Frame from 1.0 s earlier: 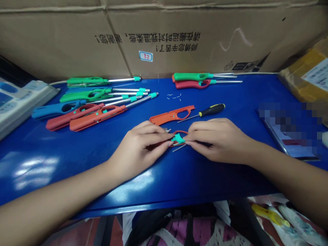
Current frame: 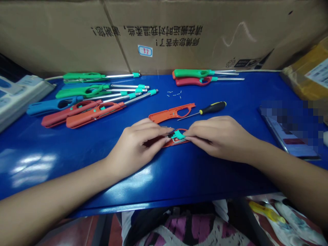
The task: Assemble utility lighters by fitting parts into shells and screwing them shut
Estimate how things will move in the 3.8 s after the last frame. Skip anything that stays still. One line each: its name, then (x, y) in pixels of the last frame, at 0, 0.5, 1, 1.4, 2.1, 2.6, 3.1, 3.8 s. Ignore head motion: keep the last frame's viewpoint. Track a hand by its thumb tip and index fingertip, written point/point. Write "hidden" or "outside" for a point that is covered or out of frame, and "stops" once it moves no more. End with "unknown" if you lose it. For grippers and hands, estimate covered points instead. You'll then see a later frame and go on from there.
left hand: (169, 140)/(176, 132) (170, 140)/(176, 134) (168, 143)/(176, 135) (168, 144)/(173, 139) (171, 148)/(176, 139) (171, 150)/(176, 142) (170, 150)/(178, 136) (168, 152)/(180, 137)
right hand: (190, 137)/(187, 139) (189, 137)/(189, 141) (190, 138)/(190, 143) (191, 139)/(192, 144) (195, 138)/(187, 140) (196, 140)/(190, 142) (195, 139)/(188, 142) (193, 140)/(189, 143)

